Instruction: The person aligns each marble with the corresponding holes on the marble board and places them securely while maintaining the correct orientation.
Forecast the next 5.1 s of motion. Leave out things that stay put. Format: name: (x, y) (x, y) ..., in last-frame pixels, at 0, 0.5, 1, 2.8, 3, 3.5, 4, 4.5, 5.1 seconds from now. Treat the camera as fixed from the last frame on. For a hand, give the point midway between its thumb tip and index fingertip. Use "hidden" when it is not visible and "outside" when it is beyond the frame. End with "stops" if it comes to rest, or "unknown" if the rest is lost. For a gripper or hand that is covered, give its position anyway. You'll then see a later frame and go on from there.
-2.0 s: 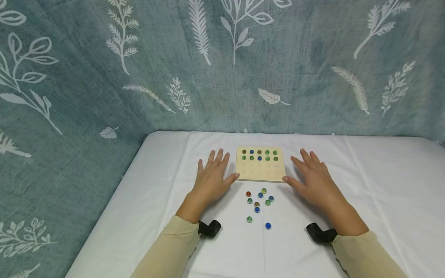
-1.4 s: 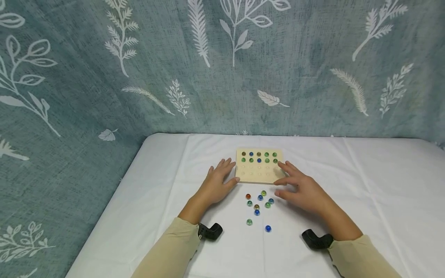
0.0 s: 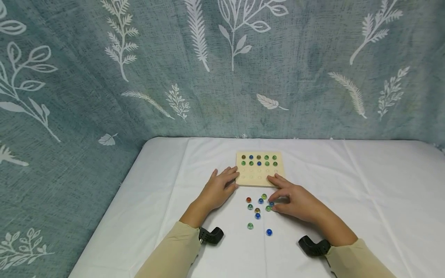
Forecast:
blue glass marble: (272, 204) (274, 195) (285, 167) (277, 169) (276, 170) (276, 170) (276, 170) hidden hidden
right hand: (273, 204) (275, 195) (286, 168) (279, 168) (279, 168) (279, 168) (279, 167) (275, 168) (267, 185)

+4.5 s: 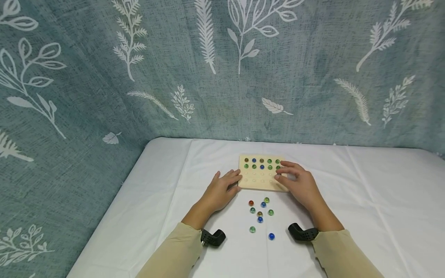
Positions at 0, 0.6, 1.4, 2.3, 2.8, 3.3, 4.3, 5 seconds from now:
yellow-green glass marble: (266, 200) (266, 200) (266, 200) (267, 201) (268, 201) (270, 186) (273, 171) (271, 173)
right hand: (278, 172) (270, 189) (268, 198) (270, 201) (270, 201) (272, 183) (274, 168) (273, 171)

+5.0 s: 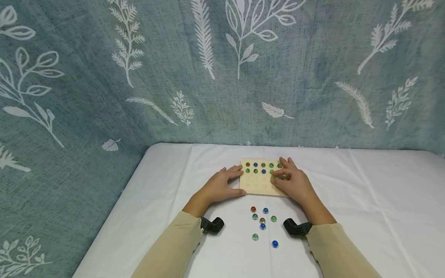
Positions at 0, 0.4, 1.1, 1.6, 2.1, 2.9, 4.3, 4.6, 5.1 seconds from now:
red glass marble: (253, 209) (253, 209) (253, 209) (253, 209) (253, 209) (253, 209) (252, 201) (253, 184) (266, 172)
right hand: (275, 176) (275, 177) (275, 175) (265, 183) (258, 200) (257, 208) (254, 201) (256, 183) (268, 171)

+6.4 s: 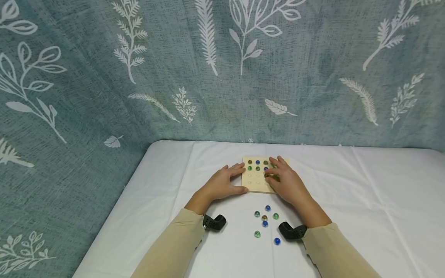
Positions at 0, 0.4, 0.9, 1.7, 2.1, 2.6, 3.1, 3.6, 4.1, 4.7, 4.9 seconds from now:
blue glass marble: (268, 208) (268, 208) (268, 208) (268, 208) (268, 208) (268, 208) (268, 208) (266, 207) (261, 188) (259, 152) (260, 153)
right hand: (268, 174) (268, 172) (261, 176) (260, 174) (268, 172) (277, 189) (271, 205) (270, 208) (264, 187) (261, 153) (262, 154)

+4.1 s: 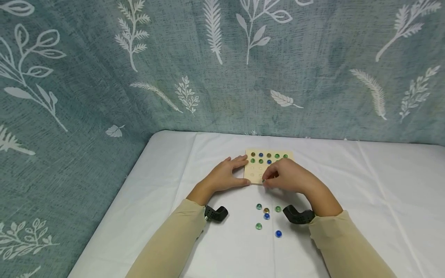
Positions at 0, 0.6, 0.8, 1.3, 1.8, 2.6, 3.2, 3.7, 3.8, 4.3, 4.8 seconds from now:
blue glass marble: (264, 181) (263, 145) (264, 147) (261, 161) (261, 166) stops
right hand: (267, 181) (265, 146) (266, 148) (263, 162) (263, 166) (266, 161) (263, 165) (262, 188) (261, 191) (262, 200) (261, 204)

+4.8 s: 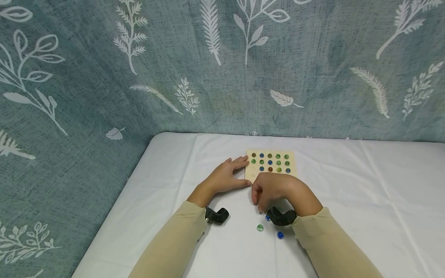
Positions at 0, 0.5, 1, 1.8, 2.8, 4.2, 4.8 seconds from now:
teal-green glass marble: (259, 207) (260, 202) (263, 199) (257, 161) (253, 167) stops
right hand: (262, 205) (265, 201) (266, 198) (258, 160) (256, 166) (273, 162) (280, 196)

